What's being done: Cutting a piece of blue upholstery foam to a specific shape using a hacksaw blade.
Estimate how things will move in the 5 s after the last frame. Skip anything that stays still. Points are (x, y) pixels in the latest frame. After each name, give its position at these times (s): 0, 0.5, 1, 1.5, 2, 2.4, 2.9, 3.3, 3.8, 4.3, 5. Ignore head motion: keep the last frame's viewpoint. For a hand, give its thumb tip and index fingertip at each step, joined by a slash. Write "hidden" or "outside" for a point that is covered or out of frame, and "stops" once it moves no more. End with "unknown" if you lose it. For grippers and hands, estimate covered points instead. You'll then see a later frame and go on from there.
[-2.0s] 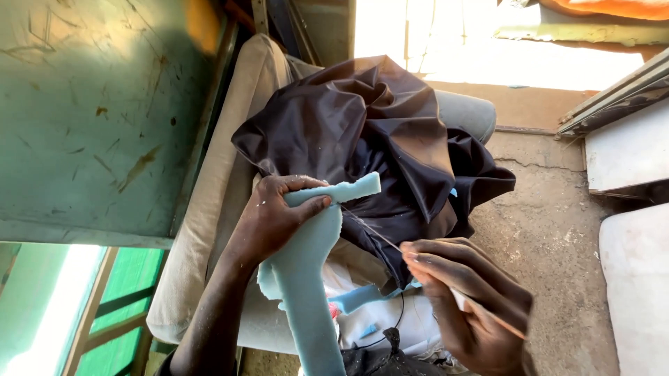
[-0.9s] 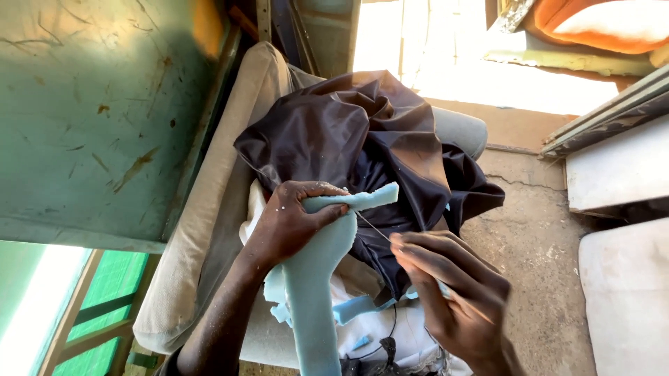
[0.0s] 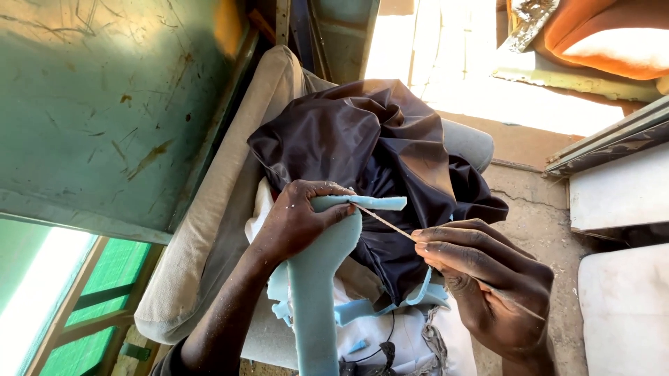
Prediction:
blue foam piece with rounded end: (311, 284) (313, 287) (315, 287) (317, 285) (316, 286) (317, 287) (317, 286) (319, 286) (321, 277) (326, 301) (284, 274)
hacksaw blade: (439, 253) (437, 249) (428, 250) (445, 253) (418, 254) (426, 251) (446, 248) (439, 248) (464, 248) (428, 285) (473, 267)
left hand: (352, 206)/(357, 197) (349, 209)/(353, 197) (350, 208)/(358, 198) (351, 205)/(353, 194) (351, 206)/(343, 206) (353, 207)/(351, 192) (341, 204)/(349, 198) (345, 206)/(347, 201) (357, 221)/(360, 215) (346, 264)/(342, 253) (338, 198)/(335, 202)
right hand: (429, 257)/(421, 250) (428, 251)/(414, 242) (422, 252)/(408, 246) (438, 256)/(422, 250) (409, 259)/(395, 255) (425, 250)/(405, 250) (444, 255)/(431, 244) (436, 257)/(420, 250) (468, 254)/(453, 243) (430, 299)/(410, 292) (486, 288)/(476, 275)

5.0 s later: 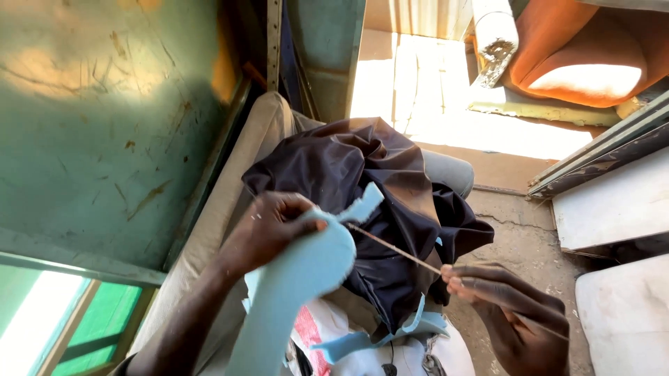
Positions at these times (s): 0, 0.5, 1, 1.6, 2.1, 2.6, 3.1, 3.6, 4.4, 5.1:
blue foam piece with rounded end: (280, 298) outside outside outside outside outside outside outside outside outside
hacksaw blade: (450, 277) outside outside outside (542, 375) (512, 362) (499, 355) (509, 362) (520, 360) outside
left hand: (327, 223)/(325, 227) (375, 325)/(378, 324) (393, 326)/(383, 323) (400, 341)/(395, 340) (386, 357)/(394, 335) (391, 359)/(396, 351) (379, 365)/(379, 339) (387, 364)/(389, 342) (377, 356)/(376, 342) (380, 349)/(380, 354)
right hand: (463, 296)/(452, 284) outside/(514, 371) outside outside outside/(515, 375) (506, 369)/(492, 367) (498, 360)/(481, 359) (496, 372)/(481, 369) (523, 363)/(498, 362) outside

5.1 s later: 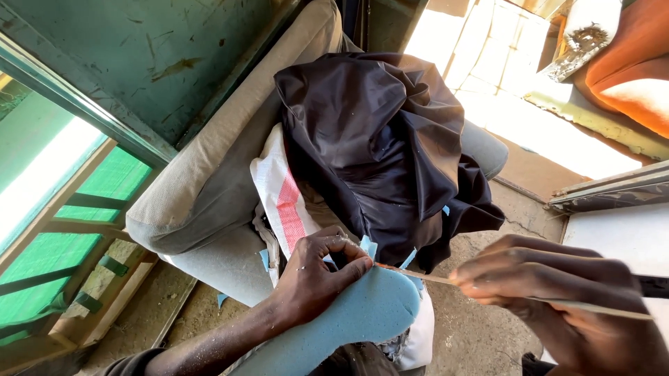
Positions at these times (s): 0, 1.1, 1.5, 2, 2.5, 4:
blue foam piece with rounded end: (329, 327) (319, 318) (316, 316) (318, 317) (315, 317) (313, 322)
hacksaw blade: (502, 291) (483, 270) (483, 274) (438, 275) (459, 281) (386, 290)
left hand: (369, 261)/(367, 266) (346, 233)/(345, 254) (349, 245)/(345, 267) (344, 268)/(346, 252) (343, 265)/(347, 251) (333, 269)/(343, 251)
right hand: (497, 367)/(466, 297) (471, 336)/(465, 273) (480, 287)/(461, 279) (431, 284)/(401, 282) (461, 294)/(428, 299) (409, 371)/(384, 332)

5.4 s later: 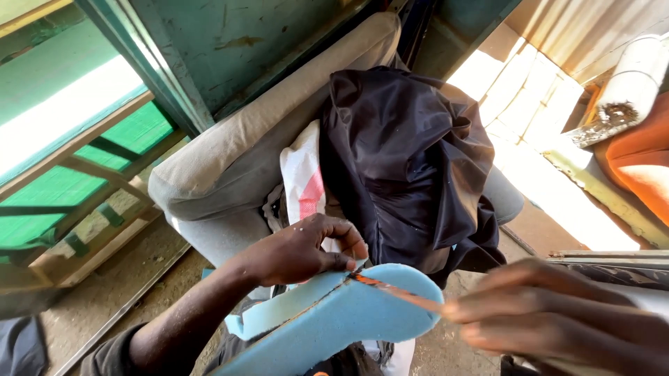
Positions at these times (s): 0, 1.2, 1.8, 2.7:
blue foam piece with rounded end: (330, 327) (411, 259) (476, 313) outside
hacksaw blade: (450, 309) (512, 299) outside outside
left hand: (355, 264)/(364, 261) (427, 265)/(405, 254) (423, 199)/(431, 214) outside/(512, 374)
right hand: outside/(452, 331) (479, 308)/(460, 285) (434, 353)/(430, 344) outside

